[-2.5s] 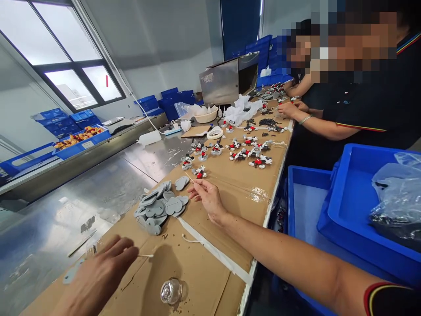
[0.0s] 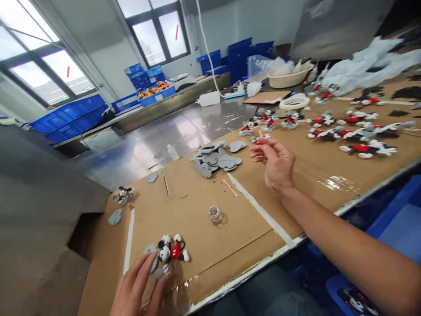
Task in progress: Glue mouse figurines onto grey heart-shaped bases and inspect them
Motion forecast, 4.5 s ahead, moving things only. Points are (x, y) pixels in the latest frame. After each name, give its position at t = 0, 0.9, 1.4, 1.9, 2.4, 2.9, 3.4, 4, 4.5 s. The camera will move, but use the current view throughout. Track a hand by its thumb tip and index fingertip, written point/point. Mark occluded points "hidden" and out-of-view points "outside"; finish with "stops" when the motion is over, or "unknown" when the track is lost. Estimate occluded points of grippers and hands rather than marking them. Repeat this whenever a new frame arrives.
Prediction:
mouse figurine with red shorts: hidden outside outside outside outside (217, 285) (217, 262) stops
wooden glue applicator stick: (261, 135) (211, 273) (221, 293) (233, 294) (238, 290) (236, 214) (220, 204) (219, 207) (219, 215)
right hand: (262, 145)/(259, 140) outside/(196, 287) outside outside outside/(226, 314) (239, 214)/(230, 213) (219, 202)/(220, 202) (216, 204)/(218, 206) (219, 209)/(227, 206)

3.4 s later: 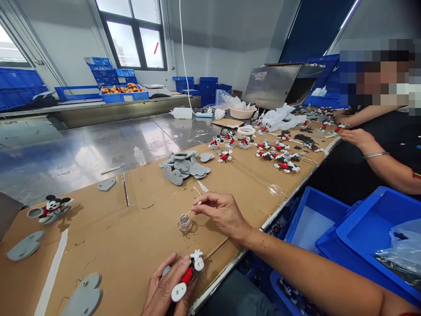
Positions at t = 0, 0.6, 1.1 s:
right hand: (192, 207)/(193, 207) (189, 209)/(191, 211) (196, 210)/(202, 208)

